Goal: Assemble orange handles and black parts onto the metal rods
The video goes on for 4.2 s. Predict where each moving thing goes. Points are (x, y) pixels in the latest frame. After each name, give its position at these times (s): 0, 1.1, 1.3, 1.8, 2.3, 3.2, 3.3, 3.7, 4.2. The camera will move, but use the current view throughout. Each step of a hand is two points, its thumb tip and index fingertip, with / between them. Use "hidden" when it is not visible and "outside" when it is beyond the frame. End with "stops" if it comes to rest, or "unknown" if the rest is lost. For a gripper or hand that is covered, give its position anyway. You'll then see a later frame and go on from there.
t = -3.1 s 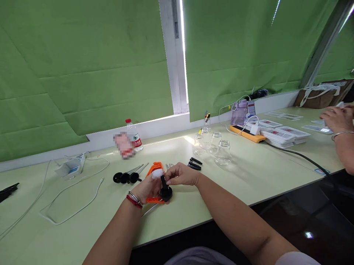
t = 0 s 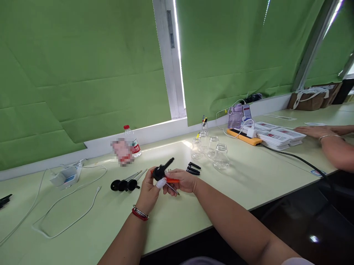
black pump head with orange handle and metal rod: (161, 173) (176, 151) (175, 153) (172, 150) stops
black cap with metal rod: (132, 184) (132, 184) (132, 184) hidden hidden (133, 181) (132, 180) (136, 175) (154, 181)
orange lever handle: hidden hidden hidden hidden hidden (155, 166) (155, 164) (161, 158) (171, 167)
left hand: (166, 180)/(162, 169) (155, 176)/(150, 172) (154, 176)/(149, 172) (145, 175)/(140, 171) (129, 175)/(125, 172) (139, 183)/(137, 182) (138, 183)/(136, 181) (143, 174)/(140, 170) (161, 182)/(161, 176)
right hand: (165, 173)/(165, 184) (176, 158)/(181, 155) (177, 161)/(179, 156) (173, 161)/(167, 158) (178, 163)/(175, 165) (161, 172)/(161, 170) (161, 171)/(162, 169) (167, 164)/(167, 163) (180, 172)/(178, 165)

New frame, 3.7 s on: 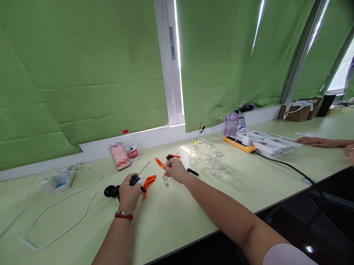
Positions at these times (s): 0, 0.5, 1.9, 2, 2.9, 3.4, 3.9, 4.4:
black cap with metal rod: (135, 180) (153, 187) (155, 185) (156, 186) (152, 184) stops
orange lever handle: (160, 163) (170, 172) (168, 179) (167, 179) (163, 186) (157, 176) stops
left hand: (142, 180)/(139, 175) (160, 188)/(160, 182) (164, 189)/(161, 176) (165, 190)/(162, 176) unknown
right hand: (166, 169)/(166, 168) (179, 178)/(177, 171) (172, 187)/(172, 179) (172, 187)/(172, 179) (170, 194)/(172, 185) (173, 183)/(172, 177) (172, 186)/(169, 188) (171, 184)/(169, 186)

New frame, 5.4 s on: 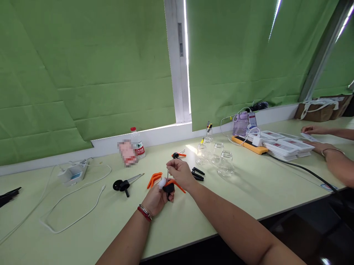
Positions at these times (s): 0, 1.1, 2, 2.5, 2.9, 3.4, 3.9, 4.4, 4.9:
black cap with metal rod: (169, 188) (166, 190) (169, 191) (165, 185) (163, 183) (161, 181) stops
orange lever handle: (176, 184) (172, 180) (172, 184) (171, 179) (168, 176) (166, 173) (163, 169) stops
small metal pin: (168, 174) (167, 182) hidden hidden hidden hidden hidden hidden hidden
black nozzle tube: (199, 178) (199, 178) (199, 178) (194, 178) (192, 178) (188, 173) (172, 187) stops
left hand: (167, 177)/(174, 181) (167, 177)/(171, 182) (172, 185)/(175, 182) (167, 180)/(168, 180) (165, 178)/(165, 177) (160, 175)/(162, 175) (157, 174)/(160, 173) (167, 182)/(164, 175) (168, 184)/(164, 176)
right hand: (168, 167)/(167, 166) (167, 182)/(164, 184) (167, 191)/(161, 188) (194, 173)/(191, 171) (194, 181)/(192, 179) (188, 176)/(186, 176) (172, 185)/(170, 187) (174, 183)/(169, 185) (175, 183)/(170, 187)

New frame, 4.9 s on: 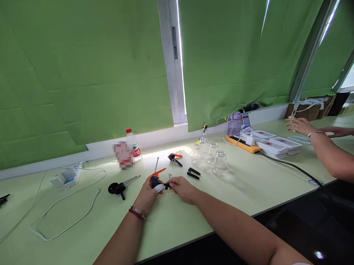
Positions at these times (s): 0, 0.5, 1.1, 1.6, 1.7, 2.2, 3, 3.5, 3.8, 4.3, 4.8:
black cap with metal rod: (155, 181) (155, 182) (155, 182) (155, 178) (156, 177) (161, 175) (163, 177) (160, 177) (166, 189) (166, 194) (165, 194)
orange lever handle: (159, 172) (159, 172) (160, 172) (160, 175) (160, 179) (161, 183) hidden hidden (155, 201) stops
left hand: (163, 185)/(160, 177) (162, 188)/(161, 179) (163, 188)/(161, 179) (161, 185)/(156, 169) (164, 187)/(157, 169) (171, 197)/(162, 167) (175, 198)/(163, 168) (170, 197)/(162, 166) (166, 193)/(169, 177) (167, 182)/(173, 181) (164, 179)/(172, 182)
right hand: (170, 184)/(165, 188) (170, 185)/(165, 188) (168, 186)/(163, 185) (162, 186)/(161, 187) (163, 185)/(162, 187) (165, 184)/(163, 186) (166, 183)/(163, 182) (178, 168)/(178, 167) (176, 177)/(173, 176) stops

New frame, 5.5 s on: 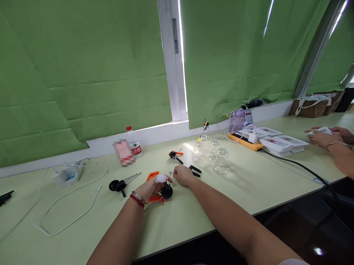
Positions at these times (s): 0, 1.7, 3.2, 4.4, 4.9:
left hand: (167, 178)/(174, 180) (169, 179)/(171, 186) stops
right hand: (175, 176)/(175, 176) (170, 187)/(168, 183) (170, 190)/(169, 184) (171, 191)/(170, 183) (170, 191)/(172, 183)

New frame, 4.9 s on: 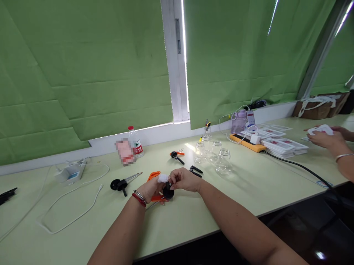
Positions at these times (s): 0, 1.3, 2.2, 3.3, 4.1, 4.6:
black cap with metal rod: (168, 191) (168, 192) (168, 192) (164, 172) (177, 150) (182, 155)
orange lever handle: (157, 197) (157, 198) (157, 198) hidden (183, 153) (188, 152)
left hand: (171, 178)/(173, 187) (170, 179)/(172, 186) (169, 177)/(173, 185) (173, 182)/(168, 169) (152, 175)/(147, 168) (148, 176)/(144, 172)
right hand: (172, 191)/(174, 184) (171, 191)/(171, 184) (171, 191)/(170, 183) (172, 174)/(169, 184) (185, 160)/(185, 162) (187, 163)/(187, 161)

